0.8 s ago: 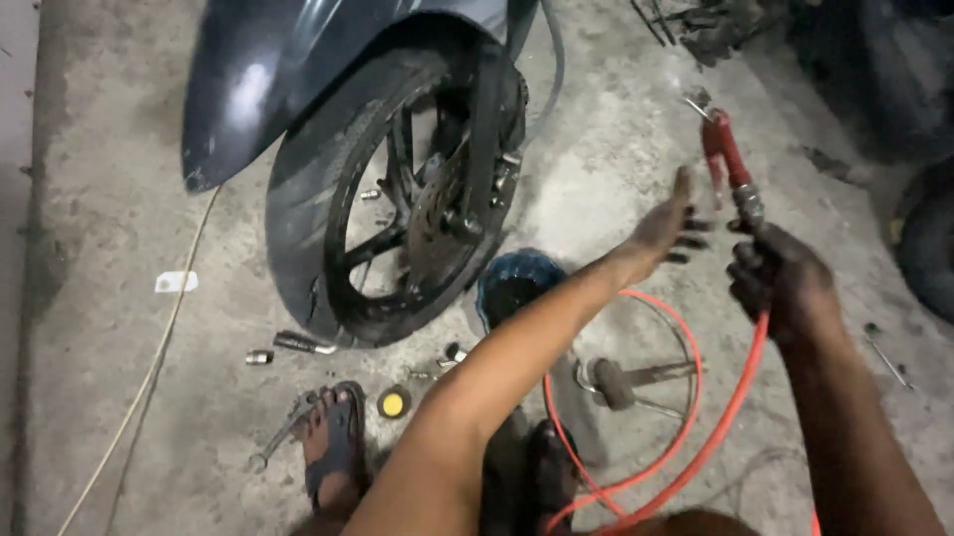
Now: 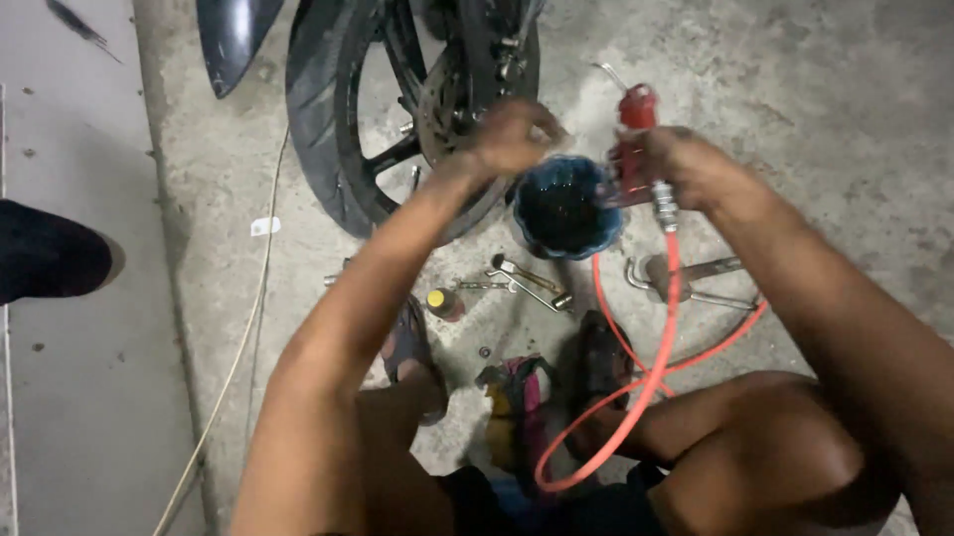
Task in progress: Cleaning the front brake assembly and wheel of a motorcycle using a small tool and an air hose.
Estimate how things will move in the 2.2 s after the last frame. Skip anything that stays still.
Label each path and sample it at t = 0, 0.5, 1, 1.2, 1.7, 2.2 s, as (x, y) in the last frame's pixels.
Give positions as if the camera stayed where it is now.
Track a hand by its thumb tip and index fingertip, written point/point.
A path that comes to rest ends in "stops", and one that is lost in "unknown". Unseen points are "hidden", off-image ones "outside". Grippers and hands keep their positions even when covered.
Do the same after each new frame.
red air blow gun with orange hose: (638, 141) (574, 141) (544, 151) (557, 140) (544, 142) (516, 143)
left hand: (542, 148)/(543, 142) (433, 106)/(427, 97) (436, 107)/(425, 85) (438, 109)/(437, 100) stops
right hand: (615, 128)/(614, 150) (541, 147)/(563, 168) (513, 171)/(547, 190) (525, 167)/(558, 183) (519, 170)/(553, 179) (496, 179)/(537, 180)

